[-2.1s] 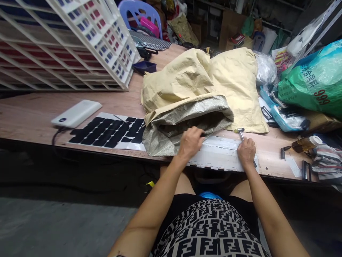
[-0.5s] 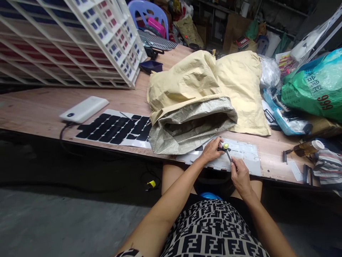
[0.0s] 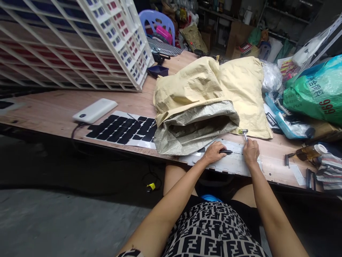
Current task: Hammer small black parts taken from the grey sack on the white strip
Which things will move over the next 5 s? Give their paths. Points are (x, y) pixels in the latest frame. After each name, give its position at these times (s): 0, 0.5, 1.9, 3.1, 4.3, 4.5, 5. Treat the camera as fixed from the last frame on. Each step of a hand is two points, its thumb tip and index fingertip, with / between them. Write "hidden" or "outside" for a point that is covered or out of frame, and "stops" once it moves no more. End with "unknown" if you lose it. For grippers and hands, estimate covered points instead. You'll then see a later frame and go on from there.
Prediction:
small hammer with yellow tip: (246, 137) (245, 137) (244, 137) (244, 137) (233, 158) (241, 145) (246, 137)
small black part: (226, 151) (219, 183) hidden hidden hidden hidden hidden
small black part: hidden hidden hidden (228, 153) (226, 151) (228, 152) (231, 164)
left hand: (226, 153)/(226, 150) (220, 185)/(220, 184) unknown
right hand: (247, 143)/(247, 139) (246, 143)/(246, 140) (246, 144)/(246, 141) (247, 144)/(247, 141) (237, 166)/(234, 159) (244, 153)/(242, 147) (248, 144)/(248, 140)

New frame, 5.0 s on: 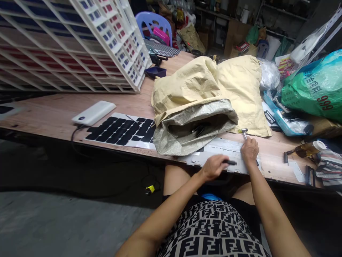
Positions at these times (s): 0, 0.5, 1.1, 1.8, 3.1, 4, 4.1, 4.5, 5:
small hammer with yellow tip: (245, 136) (245, 135) (245, 135) (245, 135) (240, 145) (246, 133) stops
small black part: hidden hidden hidden hidden hidden hidden hidden (203, 131) (227, 147)
right hand: (247, 142)/(248, 138) (246, 142)/(248, 138) (246, 143)/(247, 139) (249, 142)/(248, 138) (243, 153)/(241, 147) (247, 140)/(248, 136) stops

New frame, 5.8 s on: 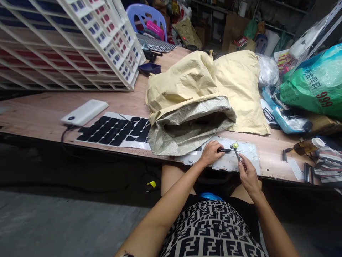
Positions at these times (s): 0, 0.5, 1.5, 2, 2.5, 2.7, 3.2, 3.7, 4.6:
small hammer with yellow tip: (237, 153) (230, 154) (242, 133) (242, 133) (242, 133) (242, 133) (241, 133) (243, 140) (227, 153)
small black part: (224, 150) (222, 149) (230, 178) hidden hidden hidden hidden hidden hidden
small black part: hidden hidden hidden hidden (204, 124) (203, 124) (224, 148) (224, 149) (220, 148)
left hand: (224, 153)/(223, 150) (224, 153)/(223, 149) (227, 179)/(228, 175) (217, 187)/(220, 183) (203, 125)/(203, 120) (203, 127)/(203, 123) (223, 150)/(221, 147) stops
right hand: (240, 163)/(238, 155) (234, 164)/(231, 155) (244, 141)/(244, 136) (243, 141)/(244, 136) (243, 142)/(244, 136) (243, 142)/(244, 136) (243, 142)/(244, 136) (244, 148)/(243, 142) (233, 160)/(229, 152)

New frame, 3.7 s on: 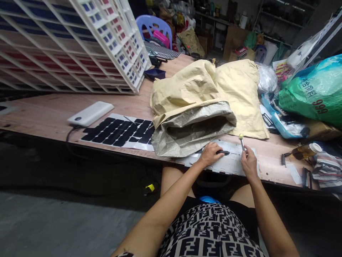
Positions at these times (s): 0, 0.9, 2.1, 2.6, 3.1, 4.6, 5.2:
small hammer with yellow tip: (243, 143) (227, 156) (241, 132) (241, 134) (240, 134) (235, 156) (228, 156)
small black part: hidden hidden hidden hidden (195, 129) (225, 151) (223, 152)
right hand: (244, 151)/(243, 145) (233, 163)/(229, 155) (241, 140)/(242, 136) (240, 140)/(242, 134) (240, 140)/(242, 134) (236, 166)/(234, 159) (231, 165)/(227, 159)

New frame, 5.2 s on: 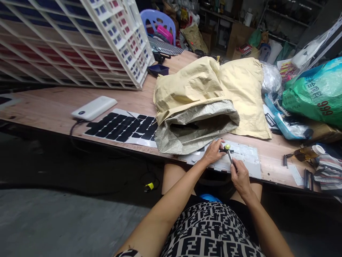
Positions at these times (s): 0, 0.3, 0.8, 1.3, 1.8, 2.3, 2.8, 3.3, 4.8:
small hammer with yellow tip: (230, 155) (243, 136) (243, 135) (243, 135) (243, 135) (243, 135) (248, 138) (237, 158) (243, 133)
small black part: (224, 151) (227, 150) (231, 184) hidden hidden hidden hidden hidden hidden
small black part: hidden hidden hidden hidden (196, 128) (227, 149) (227, 151) (227, 151) hidden
left hand: (224, 153)/(225, 143) (225, 153)/(226, 150) (225, 183)/(229, 180) (217, 184)/(219, 182) (193, 129)/(196, 122) (224, 151)/(226, 148) (226, 153)/(226, 150) (226, 153)/(227, 151) (219, 181)/(221, 178)
right hand: (232, 164)/(229, 158) (244, 144)/(243, 139) (245, 143)/(245, 137) (244, 142)/(245, 137) (243, 142)/(245, 138) (243, 143)/(245, 138) (248, 144)/(245, 142) (239, 166)/(237, 157) (243, 140)/(244, 134)

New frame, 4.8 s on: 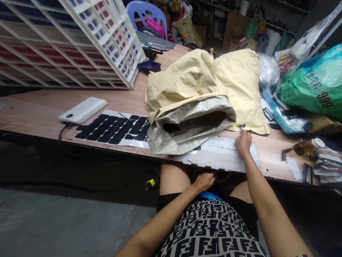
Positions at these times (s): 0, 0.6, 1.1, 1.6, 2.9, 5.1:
small hammer with yellow tip: (242, 129) (241, 130) (241, 130) (242, 130) (224, 154) (242, 132)
small black part: hidden hidden (195, 130) (219, 149) (216, 147) hidden
left hand: (218, 179)/(220, 176) (193, 134)/(196, 130) (197, 135)/(198, 130) (220, 153)/(222, 146) (220, 150)/(221, 147) unknown
right hand: (242, 137)/(243, 130) (241, 137)/(242, 130) (240, 137)/(242, 131) (240, 137)/(242, 131) (228, 162)/(225, 154) (242, 141)/(243, 133)

